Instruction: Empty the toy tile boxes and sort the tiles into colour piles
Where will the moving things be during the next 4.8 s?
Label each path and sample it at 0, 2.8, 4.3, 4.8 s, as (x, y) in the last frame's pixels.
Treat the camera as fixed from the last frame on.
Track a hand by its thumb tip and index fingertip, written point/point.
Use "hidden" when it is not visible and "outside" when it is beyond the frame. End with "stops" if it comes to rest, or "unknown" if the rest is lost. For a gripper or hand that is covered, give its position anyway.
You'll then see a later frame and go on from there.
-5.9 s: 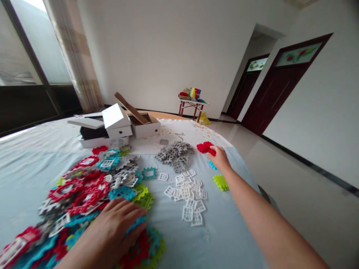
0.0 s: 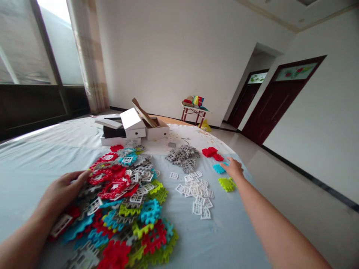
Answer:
lime green frame tile: (155, 188) (155, 188) (170, 195) (234, 175)
right hand: (221, 164)/(226, 159) (175, 195)/(170, 189) (168, 205)/(169, 187) (232, 178)/(235, 171)

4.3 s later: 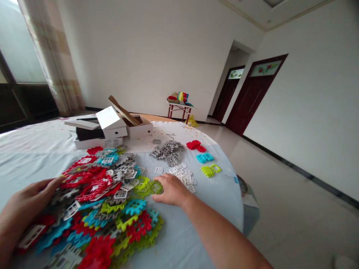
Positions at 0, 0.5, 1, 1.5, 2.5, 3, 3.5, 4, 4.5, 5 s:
lime green frame tile: (155, 188) (215, 162) (214, 169) (214, 169) hidden hidden hidden hidden hidden hidden
lime green frame tile: (142, 184) (142, 184) (142, 184) (141, 187) (203, 158) (215, 168) stops
right hand: (154, 197)/(154, 181) (214, 166)/(216, 159) (189, 164)/(189, 157) (143, 190)/(140, 187) (209, 156)/(207, 155) (218, 158)/(218, 156) (161, 195)/(158, 183) (154, 209)/(149, 197) (152, 207)/(149, 198) (154, 201)/(151, 197)

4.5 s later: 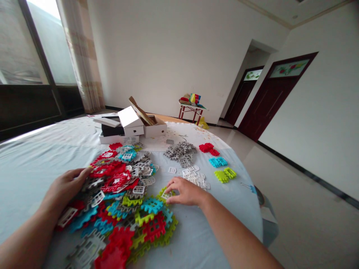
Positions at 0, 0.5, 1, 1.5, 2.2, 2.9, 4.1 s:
white window insert: (167, 194) (168, 193) (168, 193) (179, 180) hidden hidden hidden
solid lime green square tile: (165, 196) (165, 196) (165, 196) (165, 196) (165, 196) (165, 185) (228, 173)
right hand: (167, 205)/(164, 195) (168, 199)/(165, 195) (167, 199)/(167, 193) (182, 177)/(180, 180) (173, 178)/(169, 174) (172, 188)/(170, 187) (217, 162)/(215, 159)

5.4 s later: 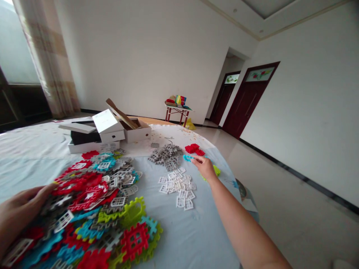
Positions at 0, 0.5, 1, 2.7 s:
blue square lattice tile: (188, 158) (205, 160) stops
lime green arch frame tile: (132, 213) (132, 213) (132, 213) (206, 172)
right hand: (192, 160)/(191, 157) (212, 161)/(210, 157) (187, 165)/(183, 163) (209, 173)/(202, 168)

